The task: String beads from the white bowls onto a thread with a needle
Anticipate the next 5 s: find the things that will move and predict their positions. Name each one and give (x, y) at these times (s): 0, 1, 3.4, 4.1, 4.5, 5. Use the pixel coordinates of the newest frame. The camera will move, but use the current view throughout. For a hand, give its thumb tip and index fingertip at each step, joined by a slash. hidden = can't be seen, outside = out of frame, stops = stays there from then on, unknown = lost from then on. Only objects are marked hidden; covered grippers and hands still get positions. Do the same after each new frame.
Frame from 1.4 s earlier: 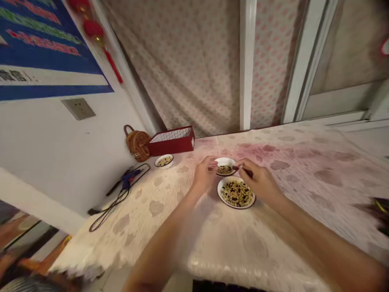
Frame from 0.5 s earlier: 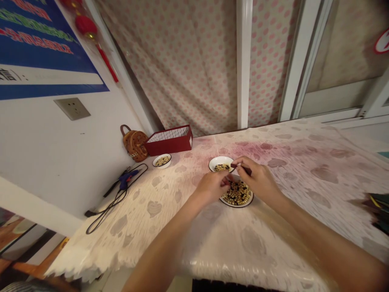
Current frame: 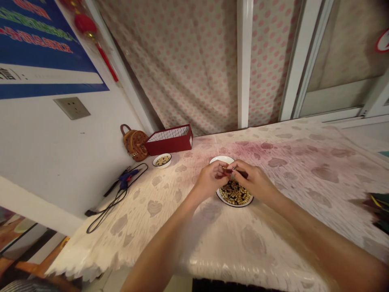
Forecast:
large white bowl of yellow and black beads: (235, 193) (235, 193) (235, 193) (231, 192) (225, 194) (229, 193)
small flat dark red hand tool: (236, 172) (242, 167) (264, 177) (248, 186) (251, 193) hidden
left hand: (229, 180)/(231, 169) (218, 169)/(221, 162) (228, 278)/outside (218, 193)/(221, 201) (213, 191)/(215, 200) (213, 191)/(216, 199)
right hand: (233, 172)/(229, 172) (239, 166)/(236, 166) (262, 173)/(265, 179) (248, 180)/(250, 182) (248, 187)/(251, 188) unknown

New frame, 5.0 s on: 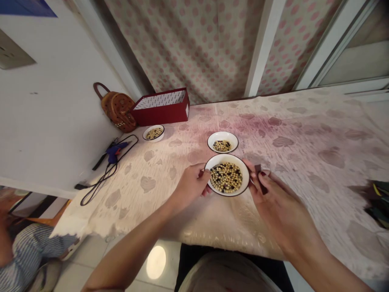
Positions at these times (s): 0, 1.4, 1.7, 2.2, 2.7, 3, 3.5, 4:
small flat dark red hand tool: hidden (253, 172) (258, 168) (238, 141) (241, 153) (238, 159) (236, 166) (237, 166)
left hand: (210, 173)/(213, 180) (216, 168)/(216, 164) (210, 165)/(210, 159) (227, 174)/(226, 172) (224, 168)/(231, 164) (225, 168)/(229, 157) stops

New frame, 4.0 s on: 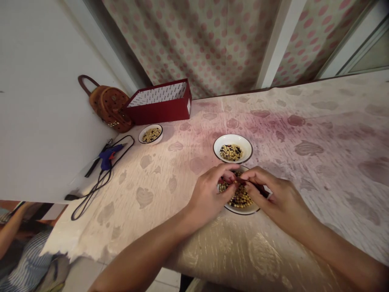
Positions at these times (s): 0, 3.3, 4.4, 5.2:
small flat dark red hand tool: (252, 184) (263, 168) (261, 171) (255, 180)
left hand: (235, 184)/(240, 168) (197, 285)/outside (230, 187)/(231, 190) (235, 182)/(239, 161)
right hand: (246, 184)/(242, 186) (260, 168)/(257, 166) (257, 169)/(252, 167) (247, 179)/(243, 179)

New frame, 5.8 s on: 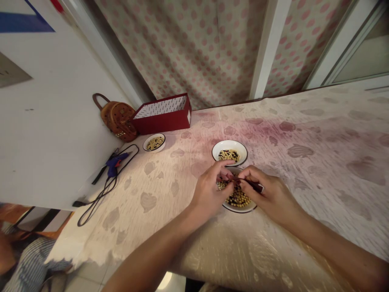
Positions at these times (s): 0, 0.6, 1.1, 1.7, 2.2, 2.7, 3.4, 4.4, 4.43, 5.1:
small flat dark red hand tool: (249, 183) (252, 176) (257, 171) (250, 179) (250, 180) (251, 180) (255, 174) (248, 178) (248, 178) (251, 175)
left hand: (231, 183)/(236, 164) (222, 161)/(227, 149) (236, 193)/(232, 185) (232, 183)/(234, 181) (232, 182)/(234, 180) (231, 181)/(234, 180) (228, 168)/(232, 158) (236, 179)/(239, 165) (236, 179)/(239, 165) (232, 173)/(234, 161)
right hand: (241, 181)/(240, 185) (246, 175)/(245, 175) (252, 170)/(250, 171) (244, 178)/(242, 181) (242, 180)/(240, 183) (244, 179)/(242, 182) (249, 173)/(247, 174) (244, 177)/(241, 178) (244, 178)/(241, 178) (247, 175)/(243, 176)

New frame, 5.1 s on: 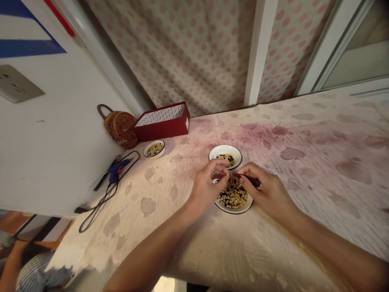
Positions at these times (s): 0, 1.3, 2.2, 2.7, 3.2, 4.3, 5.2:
left hand: (227, 176)/(229, 165) (230, 184)/(236, 175) (231, 182)/(234, 168) (220, 164)/(224, 156) (229, 194)/(227, 188) (227, 182)/(233, 174) (229, 181)/(233, 165)

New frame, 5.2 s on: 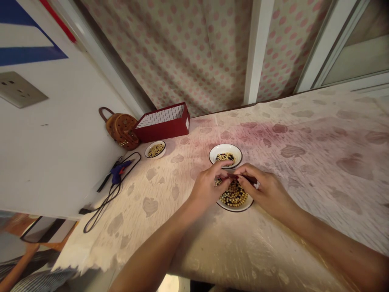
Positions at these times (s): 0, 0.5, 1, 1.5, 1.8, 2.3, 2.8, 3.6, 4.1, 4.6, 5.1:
small flat dark red hand tool: (243, 178) (248, 172) (251, 171) (250, 171) (246, 174) (244, 176) (248, 172) (248, 171) (244, 175) (246, 174) (247, 172)
left hand: (230, 179)/(233, 164) (229, 179)/(233, 161) (221, 162)/(227, 151) (233, 187)/(239, 182) (231, 182)/(237, 174) (230, 179)/(234, 165) (230, 178)/(233, 166) (227, 169)/(230, 160) (232, 177)/(235, 165) (225, 166)/(227, 157) (222, 168)/(229, 160)
right hand: (239, 177)/(236, 178) (244, 172)/(240, 171) (247, 169)/(243, 168) (246, 170)/(243, 168) (242, 174)/(238, 174) (240, 176)/(236, 177) (244, 173)/(241, 172) (245, 171)/(242, 170) (241, 175)/(237, 175) (243, 174)/(238, 172) (244, 172)/(240, 169)

